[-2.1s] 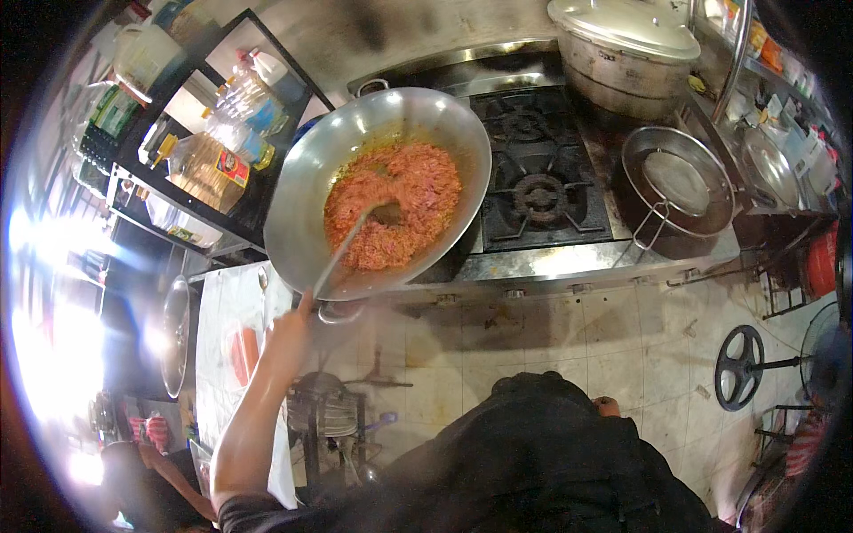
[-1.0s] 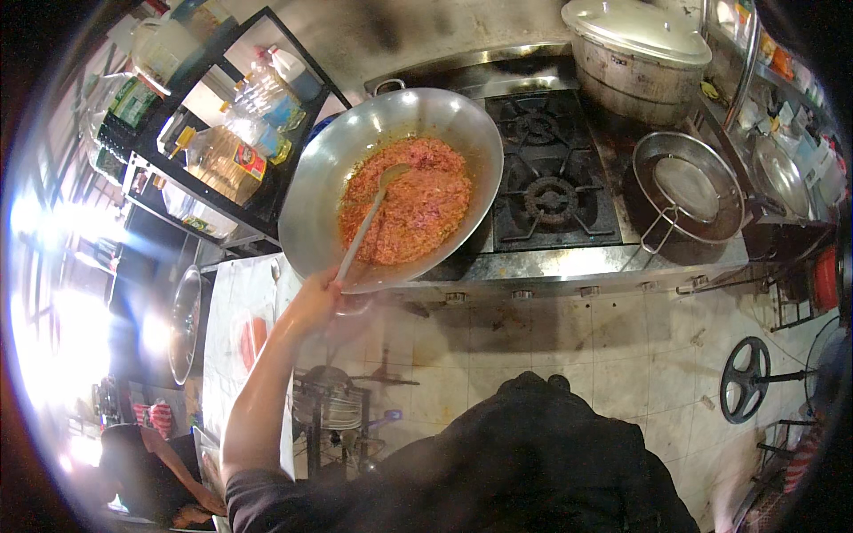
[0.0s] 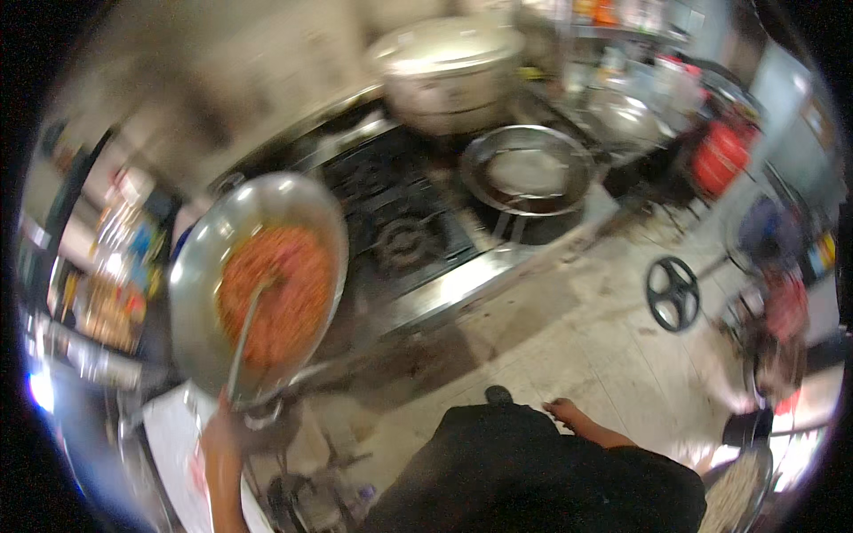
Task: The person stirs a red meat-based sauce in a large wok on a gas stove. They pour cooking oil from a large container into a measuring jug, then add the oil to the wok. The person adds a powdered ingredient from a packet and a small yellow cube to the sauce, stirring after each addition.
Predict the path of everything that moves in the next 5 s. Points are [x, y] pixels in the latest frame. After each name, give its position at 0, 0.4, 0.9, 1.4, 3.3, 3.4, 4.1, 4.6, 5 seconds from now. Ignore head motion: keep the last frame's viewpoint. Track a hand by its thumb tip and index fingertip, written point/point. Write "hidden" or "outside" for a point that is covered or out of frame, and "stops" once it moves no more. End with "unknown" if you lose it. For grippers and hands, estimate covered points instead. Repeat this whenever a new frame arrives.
long-handled metal ladle: [245, 333] [253, 353] hidden hidden hidden hidden hidden hidden hidden
clear plastic measuring jug: [613, 67] [613, 67] [613, 67] [613, 67] [807, 227] [804, 226] [773, 246] [772, 242] [739, 241]
left hand: [234, 423]/[225, 393] [268, 461]/[246, 435] [663, 270]/[655, 252] [673, 101]/[660, 104] [806, 229]/[791, 219] [801, 229]/[787, 218] [777, 226]/[772, 228] [775, 227]/[770, 228] [754, 227]/[748, 221]
right hand: [539, 406]/[549, 410] [527, 443]/[528, 432] [613, 398]/[618, 399] [654, 399]/[651, 404] [755, 391]/[750, 397] [757, 389]/[753, 395] [790, 242]/[791, 246] [788, 242]/[787, 246] [779, 263]/[779, 268]

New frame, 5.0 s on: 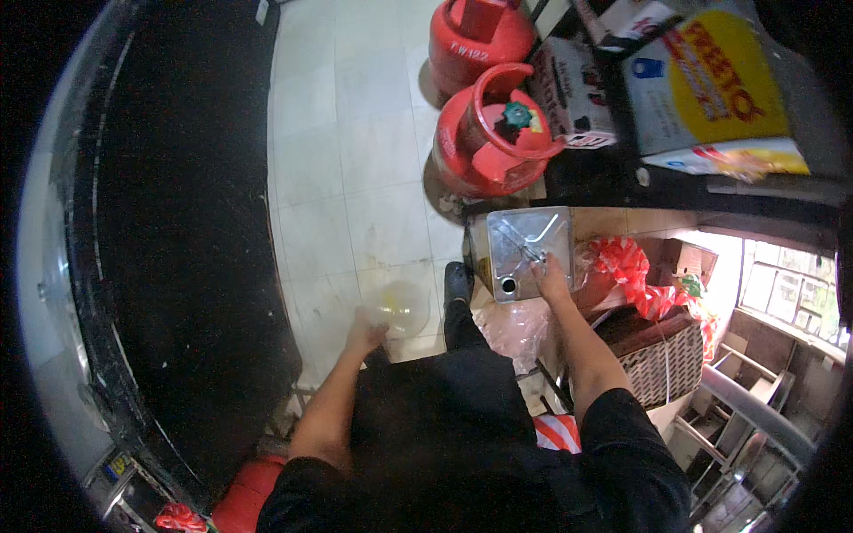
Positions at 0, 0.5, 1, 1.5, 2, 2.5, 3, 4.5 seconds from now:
clear plastic measuring jug: [397, 305] [414, 285] [399, 297] [373, 296] [366, 299] stops
large square Freeto oil tin: [522, 253] [532, 261] [498, 263] [469, 273] [465, 274] [459, 271] stops
left hand: [387, 329]/[366, 310] [415, 302]/[397, 289] [409, 308]/[397, 293] [391, 304]/[379, 289] [379, 304]/[369, 294] stops
right hand: [533, 264]/[543, 255] [538, 258]/[541, 265] [465, 265]/[472, 269] [419, 276]/[425, 283] [400, 279]/[405, 285] [390, 277]/[397, 281] stops

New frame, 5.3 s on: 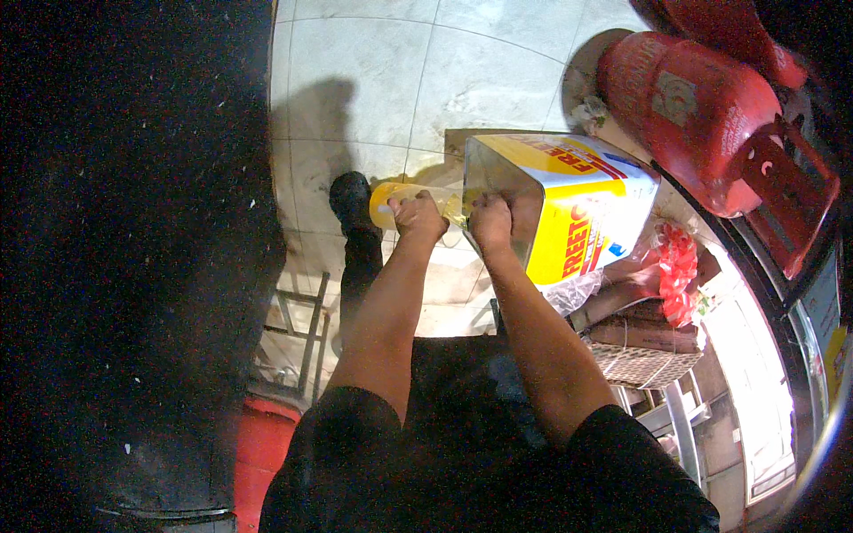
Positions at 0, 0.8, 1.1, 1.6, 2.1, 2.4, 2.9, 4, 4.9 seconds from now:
clear plastic measuring jug: [416, 209] [443, 215] [497, 228] [504, 274] [411, 447] [387, 461] [439, 477] [472, 478] [391, 473]
large square Freeto oil tin: [558, 208] [577, 227] [627, 240] [645, 221] hidden hidden hidden hidden hidden
left hand: [441, 218]/[420, 197] [446, 237]/[435, 207] [476, 250]/[473, 208] [471, 316]/[449, 276] [418, 460]/[386, 431] [405, 468]/[392, 449] [459, 483]/[464, 473] [482, 482]/[484, 476] [399, 475]/[400, 468]
right hand: [477, 200]/[480, 203] [528, 223]/[527, 229] [612, 251]/[611, 257] [646, 235]/[647, 231] [608, 254]/[611, 244] [429, 323]/[431, 311] [310, 369]/[309, 362] [384, 401]/[383, 396] [412, 440]/[408, 434]

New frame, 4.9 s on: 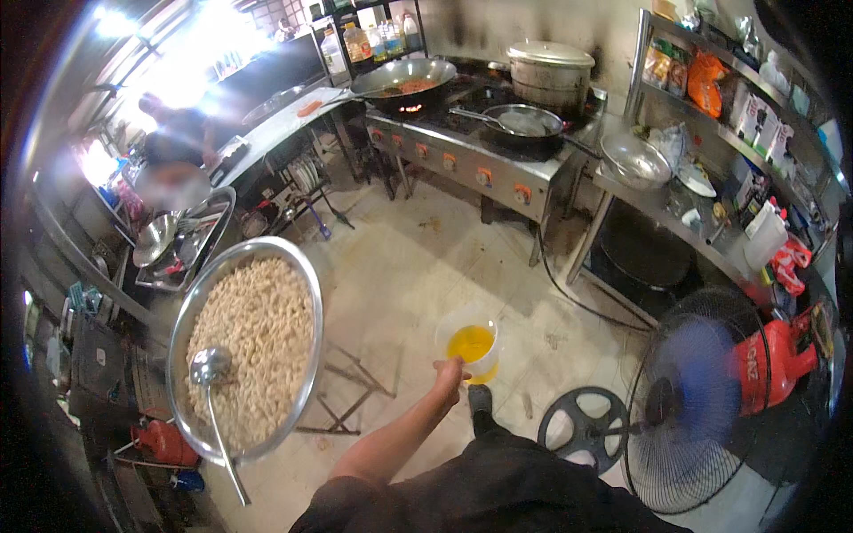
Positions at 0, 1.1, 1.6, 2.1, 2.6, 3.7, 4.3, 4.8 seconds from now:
long-handled metal ladle: [365, 93] [365, 93] [365, 88] [364, 89] [349, 88] [380, 86] [355, 76] [370, 80]
clear plastic measuring jug: [469, 344] [431, 107] [423, 62] [427, 69] [424, 71] [430, 72] [419, 66] [419, 57]
left hand: [458, 357]/[452, 362] [397, 121]/[405, 119] [347, 106]/[345, 95] [332, 107]/[343, 98] [320, 99]/[332, 92] [355, 97]/[366, 90] [328, 91]/[335, 85] [355, 88]/[358, 88]
right hand: [569, 458]/[571, 453] [444, 113]/[445, 116] [429, 49]/[434, 54] [427, 57]/[436, 60] [422, 57]/[433, 60] [427, 59]/[437, 59] [414, 57]/[421, 56] [408, 59]/[411, 59]

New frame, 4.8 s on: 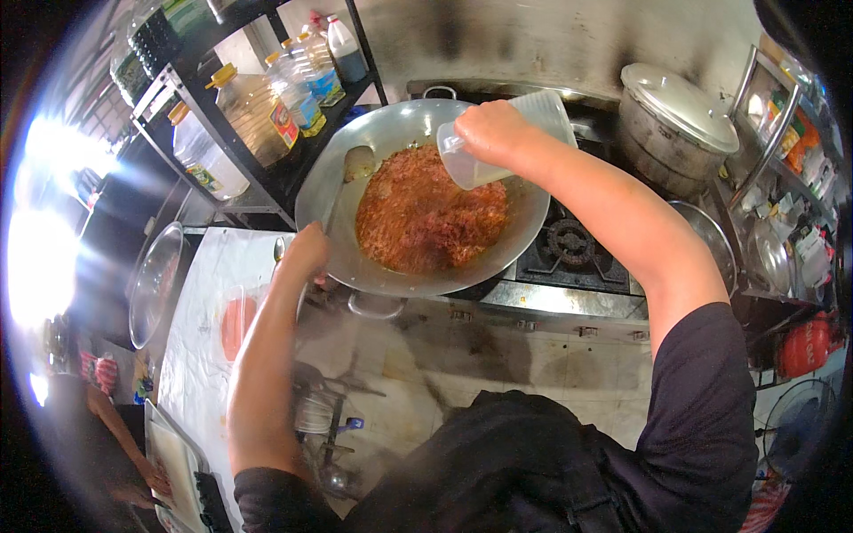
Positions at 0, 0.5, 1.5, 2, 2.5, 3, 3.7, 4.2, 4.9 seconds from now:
long-handled metal ladle: [336, 203] [398, 206] [391, 252] [441, 187] [435, 268] [365, 300] [415, 185] [423, 247] [373, 239]
clear plastic measuring jug: [507, 137] [542, 135] [630, 267] [669, 306] [647, 295] [631, 292] [657, 307] [638, 295] [633, 301]
left hand: [320, 247]/[320, 235] [377, 227]/[385, 223] [320, 322]/[337, 283] [398, 233]/[405, 208] [350, 332]/[378, 295] [268, 385]/[292, 345] [377, 240]/[384, 212] [358, 319]/[372, 280] [314, 299]/[331, 265]
right hand: [472, 143]/[475, 139] [515, 124]/[528, 126] [669, 289]/[670, 280] [696, 333]/[699, 324] [678, 320]/[681, 310] [664, 314]/[668, 303] [684, 333]/[687, 326] [669, 322]/[673, 312] [662, 324]/[666, 315]

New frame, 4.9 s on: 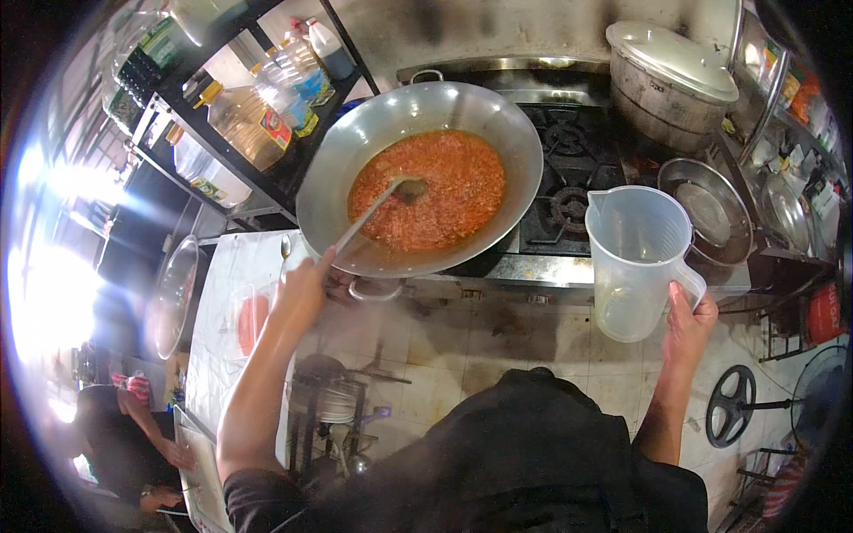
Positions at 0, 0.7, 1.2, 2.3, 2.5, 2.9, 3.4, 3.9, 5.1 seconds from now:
long-handled metal ladle: [363, 220] [360, 224] [381, 255] [364, 252] [340, 267] [358, 182] [397, 209] [357, 268] [365, 218]
clear plastic measuring jug: [637, 261] [662, 265] [626, 245] [622, 247] [617, 247] [646, 267] [649, 262] [624, 248] [635, 255]
left hand: [317, 284]/[330, 250] [343, 255]/[352, 248] [315, 348]/[329, 302] [279, 341]/[306, 305] [269, 336]/[292, 304] [323, 235]/[334, 209] [357, 273]/[364, 240] [289, 342]/[308, 304] [303, 286]/[319, 253]
right hand: [670, 284]/[675, 274] [692, 293]/[695, 285] [663, 271]/[666, 264] [659, 273]/[663, 260] [654, 272]/[659, 260] [677, 295]/[679, 285] [680, 289]/[684, 280] [658, 272]/[662, 262] [668, 283]/[671, 273]

